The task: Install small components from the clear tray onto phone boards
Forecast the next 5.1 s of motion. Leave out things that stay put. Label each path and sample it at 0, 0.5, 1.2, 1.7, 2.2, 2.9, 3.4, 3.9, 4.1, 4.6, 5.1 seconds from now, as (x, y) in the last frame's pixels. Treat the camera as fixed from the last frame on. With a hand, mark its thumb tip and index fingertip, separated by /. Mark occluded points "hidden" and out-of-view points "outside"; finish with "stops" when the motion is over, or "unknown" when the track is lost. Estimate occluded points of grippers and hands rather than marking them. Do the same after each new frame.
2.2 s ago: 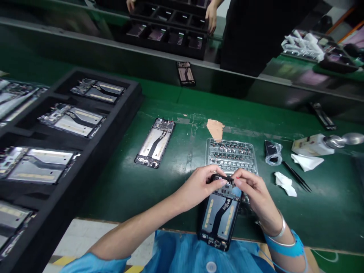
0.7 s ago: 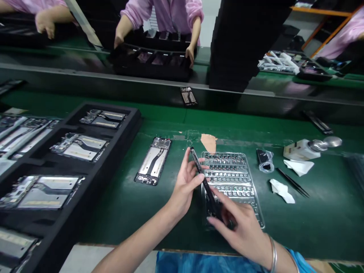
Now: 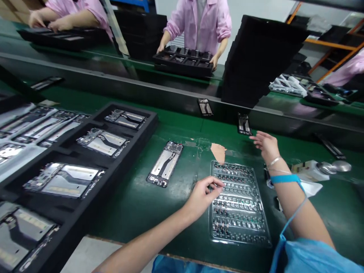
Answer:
open phone frame with board: (205, 107) (205, 107) (205, 107) (205, 107) (205, 107) (205, 107) (205, 107) (205, 107) (205, 107) (228, 109) (196, 132)
small black component: hidden hidden (227, 196) (229, 200) (229, 199) (230, 202) (227, 199) (228, 196) (226, 193) (216, 184) hidden
left hand: (223, 190)/(226, 189) (225, 195)/(227, 192) (227, 195)/(224, 204) (229, 198)/(227, 208) (230, 198)/(227, 207) (232, 202)/(230, 210) (230, 197)/(228, 206) (229, 195)/(228, 204) (225, 191)/(225, 200) (215, 177)/(216, 189) (207, 168)/(210, 174)
right hand: (252, 134)/(251, 134) (236, 173)/(239, 174) (241, 186)/(243, 189) (282, 188)/(283, 187) (272, 186)/(273, 185) (237, 205)/(236, 205) (238, 207)/(230, 200) (236, 148)/(232, 147) (233, 133)/(232, 131) (229, 121)/(237, 117) (225, 160)/(230, 152)

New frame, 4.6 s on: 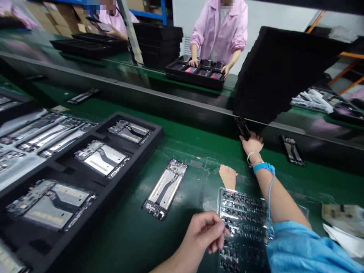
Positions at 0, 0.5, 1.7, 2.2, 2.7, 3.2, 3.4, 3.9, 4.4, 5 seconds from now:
open phone frame with board: (244, 129) (219, 200) hidden outside outside outside outside outside outside hidden
left hand: (226, 221)/(227, 236) (216, 209)/(220, 216) (234, 256)/(240, 259) (235, 258)/(237, 252) (246, 269)/(242, 249) (245, 263)/(245, 260) (245, 262)/(244, 259) (246, 269)/(241, 266) outside/(242, 232) outside
right hand: (242, 137)/(251, 133) (239, 194)/(245, 185) (250, 262)/(245, 262) (246, 257)/(245, 259) (247, 254)/(247, 254) (246, 256)/(251, 271) (245, 256)/(251, 271) (244, 260)/outside (261, 251)/(266, 268) outside/(266, 270)

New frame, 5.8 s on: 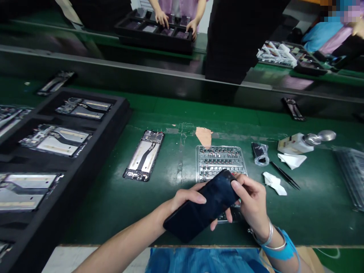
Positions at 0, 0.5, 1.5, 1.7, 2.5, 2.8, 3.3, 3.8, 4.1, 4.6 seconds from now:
open phone frame with board: (202, 206) (192, 179) (262, 113) stops
small black component: hidden hidden hidden (206, 180) (203, 168) (212, 184) (213, 183) (212, 181) stops
left hand: (205, 194)/(234, 193) (187, 162)/(182, 147) (195, 173)/(202, 159) (196, 172)/(202, 158) (204, 167)/(202, 175) (216, 182)/(212, 187) (215, 181)/(212, 186) (213, 180)/(211, 184) (212, 182)/(209, 185) (211, 181)/(207, 185)
right hand: (232, 182)/(235, 196) (193, 230)/(196, 184) (213, 168)/(215, 168) (208, 180)/(207, 182) (219, 167)/(220, 171) (224, 168)/(224, 166) (263, 162)/(263, 161) (262, 161)/(265, 159) (230, 180)/(228, 177) (218, 188)/(212, 185)

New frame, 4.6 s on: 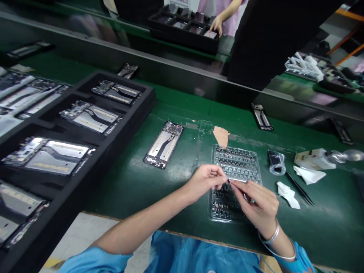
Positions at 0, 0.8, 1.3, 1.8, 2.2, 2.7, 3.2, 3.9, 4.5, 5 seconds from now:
open phone frame with board: (164, 144) (164, 144) (164, 144) (167, 146) (164, 150) (241, 220) (239, 224) (238, 227) (242, 228) (240, 217)
black tweezers: (300, 189) (300, 189) (300, 189) (302, 190) (340, 196) (288, 180) (286, 183) (271, 176) (294, 171) (295, 209)
small black component: (228, 180) (224, 168) hidden hidden hidden hidden hidden hidden hidden hidden
left hand: (231, 180)/(226, 183) (225, 165)/(222, 169) (201, 157)/(195, 157) (179, 140)/(161, 133) (176, 134)/(167, 128) (252, 192)/(243, 184) (250, 197)/(250, 186) (251, 201)/(251, 190) (248, 197)/(253, 195) (249, 192)/(249, 201)
right hand: (235, 188)/(231, 184) (236, 180)/(234, 166) (244, 179)/(241, 172) (305, 193)/(306, 189) (320, 190)/(317, 185) (268, 179)/(267, 180) (262, 187)/(265, 188) (260, 188)/(260, 189) (290, 171)/(290, 175) (275, 196)/(277, 200)

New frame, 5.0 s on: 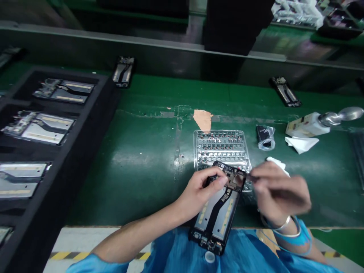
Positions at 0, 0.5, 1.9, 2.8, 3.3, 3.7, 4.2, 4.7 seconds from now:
open phone frame with board: (218, 208) (216, 202) (212, 194) (215, 202) (215, 200) (216, 202) (215, 202) (215, 199)
black tweezers: (276, 191) (254, 227) (255, 199) hidden hidden (272, 201) (267, 196) hidden
left hand: (228, 179)/(230, 187) (221, 171)/(224, 181) (222, 176)/(220, 183) (223, 175)/(225, 183) (222, 176)/(223, 187) (225, 180)/(225, 189) (224, 178)/(225, 187) (221, 175)/(223, 184)
right hand: (256, 178)/(257, 183) (235, 200)/(227, 202) (231, 185)/(230, 176) unknown

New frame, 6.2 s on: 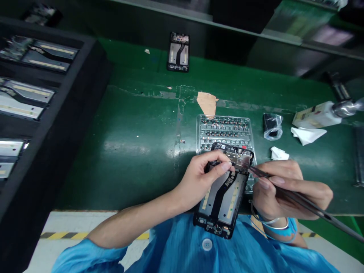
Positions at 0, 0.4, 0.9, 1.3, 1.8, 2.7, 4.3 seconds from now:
black tweezers: (304, 202) (300, 201) (300, 200) (301, 203) (297, 203) (299, 204) (298, 206)
right hand: (249, 177)/(257, 181) (246, 177)/(257, 185) (247, 180)/(260, 190) (245, 180)/(259, 185) (246, 181)/(252, 183) (244, 178)/(257, 186) (243, 181)/(250, 185)

